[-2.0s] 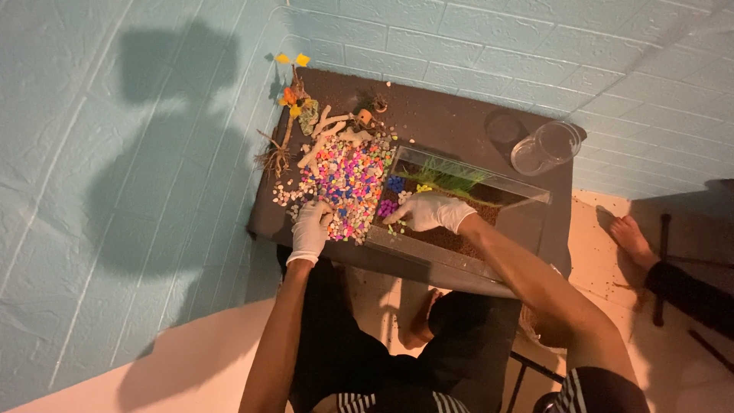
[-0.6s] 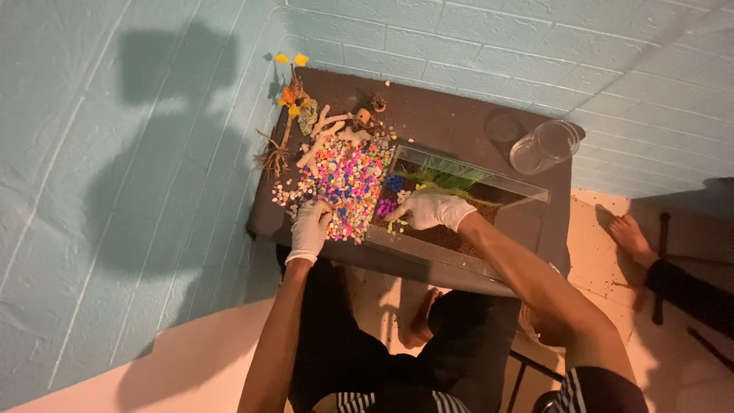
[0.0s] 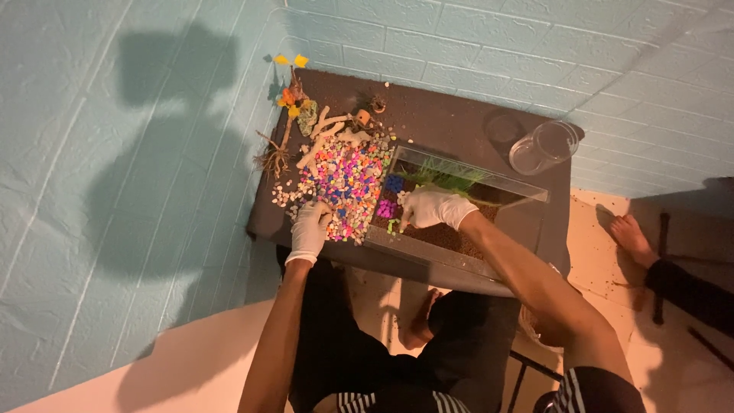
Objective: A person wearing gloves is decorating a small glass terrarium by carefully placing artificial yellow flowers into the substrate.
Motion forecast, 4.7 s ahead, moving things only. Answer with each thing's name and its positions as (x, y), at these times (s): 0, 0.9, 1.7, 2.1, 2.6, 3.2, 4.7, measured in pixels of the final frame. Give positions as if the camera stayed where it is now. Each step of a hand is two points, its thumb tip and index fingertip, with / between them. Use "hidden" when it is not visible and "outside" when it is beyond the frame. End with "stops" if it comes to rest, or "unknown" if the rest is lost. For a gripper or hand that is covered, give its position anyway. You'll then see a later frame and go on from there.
left hand: (329, 216)/(327, 212) (330, 215)/(328, 212) (329, 216)/(327, 213) (328, 216)/(327, 213) (324, 208)/(324, 203) (325, 201)/(328, 192) (328, 209)/(322, 204)
right hand: (422, 220)/(401, 228) (427, 222)/(402, 229) (429, 221)/(403, 229) (425, 225)/(409, 230) (411, 212)/(411, 214) (410, 208)/(409, 203) (435, 207)/(437, 200)

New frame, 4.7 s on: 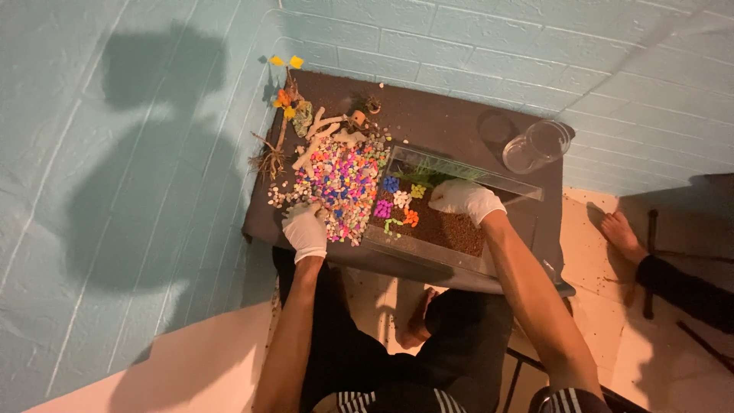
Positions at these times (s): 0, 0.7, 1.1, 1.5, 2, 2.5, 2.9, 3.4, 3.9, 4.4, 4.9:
small light green pebble: hidden hidden hidden (334, 218) (348, 194) (402, 202) (427, 246) hidden hidden hidden hidden
left hand: (324, 209)/(318, 205) (321, 209)/(317, 209) (324, 215)/(323, 211) (339, 223)/(333, 219) (346, 202)/(349, 197) (403, 207)/(409, 199) stops
right hand: (431, 206)/(433, 199) (427, 206)/(428, 200) (426, 207)/(428, 200) (427, 208)/(428, 203) (412, 210)/(407, 208) (407, 215)/(395, 213) (411, 229)/(413, 228) (429, 249)/(419, 241) (427, 247)/(428, 241) stops

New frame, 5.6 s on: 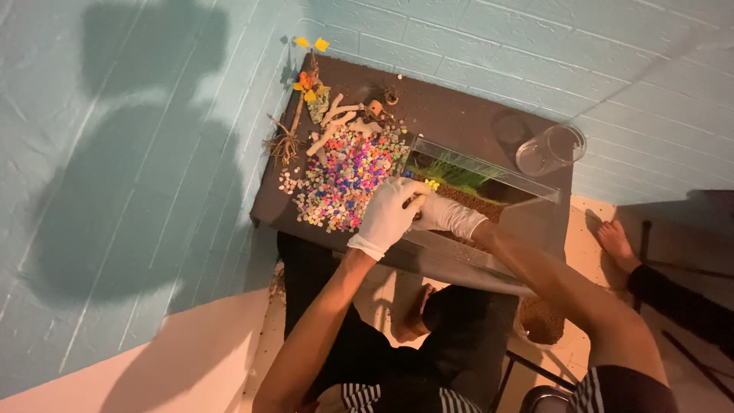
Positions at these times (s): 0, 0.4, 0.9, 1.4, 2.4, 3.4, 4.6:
small light green pebble: hidden hidden hidden hidden hidden (351, 212) (415, 196)
left hand: (422, 198)/(426, 191) (422, 198)/(425, 190) (422, 198)/(426, 190) (422, 197)/(425, 189) (314, 211)/(307, 201) (363, 219)/(364, 212) (416, 203)/(413, 193)
right hand: (415, 225)/(412, 214) (412, 222)/(408, 208) (413, 221)/(409, 208) (414, 226)/(407, 205) (417, 207)/(415, 200) (417, 205)/(416, 200) (416, 199)/(410, 203)

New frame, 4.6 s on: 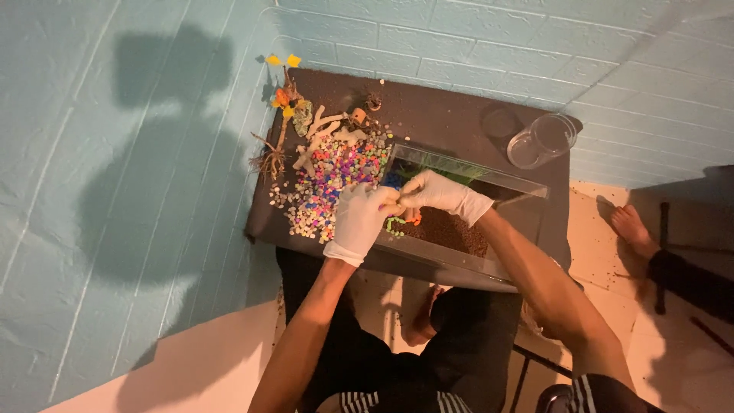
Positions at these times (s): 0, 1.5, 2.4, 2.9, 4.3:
small light green pebble: (400, 201) (399, 229) hidden hidden hidden
small light green pebble: hidden hidden (342, 239) (344, 231) (398, 226)
left hand: (399, 208)/(395, 198) (394, 199)/(394, 184) (342, 246)/(342, 237) (343, 236)/(341, 232) (400, 207)/(400, 192)
right hand: (403, 203)/(399, 207) (407, 229)/(401, 224) (405, 208)/(408, 197) (401, 208)/(403, 200) (405, 228)/(405, 219)

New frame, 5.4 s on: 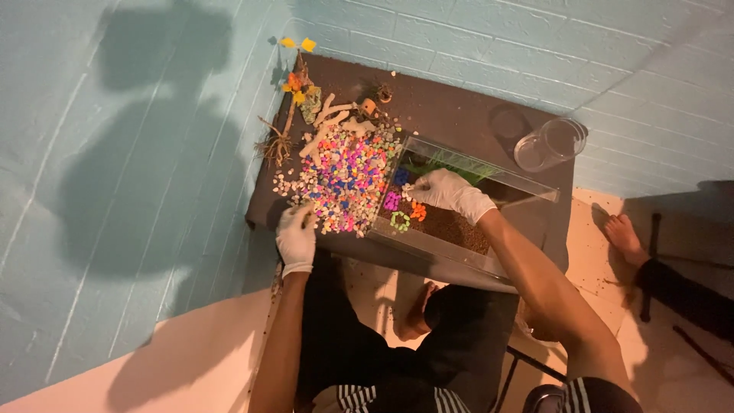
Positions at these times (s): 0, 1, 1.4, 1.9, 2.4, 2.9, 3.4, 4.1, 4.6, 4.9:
small light green pebble: hidden (336, 186) (412, 193) (404, 197) (396, 213) (399, 221) (399, 221) (399, 221) hidden hidden
small light green pebble: hidden hidden hidden hidden hidden hidden hidden hidden (376, 187) (412, 194)
left hand: (312, 216)/(310, 204) (336, 194)/(335, 188) (409, 200)/(410, 196) (401, 193)/(407, 181) (398, 194)/(405, 183) (312, 217)/(313, 209) (322, 220)/(321, 211) (319, 218)/(308, 218) (367, 193)/(370, 188) (410, 203)/(410, 198)
right hand: (409, 197)/(416, 190) (405, 197)/(407, 195) (415, 198)/(406, 201) (409, 204)/(403, 199) (408, 223)/(400, 212) (406, 203)/(406, 196) (408, 203)/(410, 196) (409, 201)/(409, 195) (403, 198)/(396, 199) (416, 195)/(404, 204)

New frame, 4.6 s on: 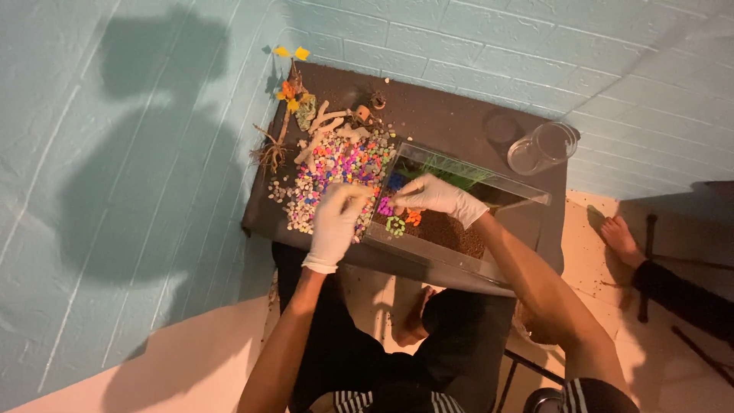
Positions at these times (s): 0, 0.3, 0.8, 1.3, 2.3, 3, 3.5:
small light green pebble: (370, 192) (406, 197) (403, 196) (395, 194) (414, 197) hidden hidden
left hand: (362, 197)/(364, 192) (405, 206)/(405, 201) (401, 202)/(407, 192) (382, 191)/(388, 179) (300, 201)/(300, 194) (304, 209)/(301, 202) (303, 204)/(304, 202)
right hand: (398, 202)/(392, 203) (411, 198)/(400, 208) (410, 203)/(404, 203) (401, 200)/(398, 194) (416, 205)/(416, 199) stops

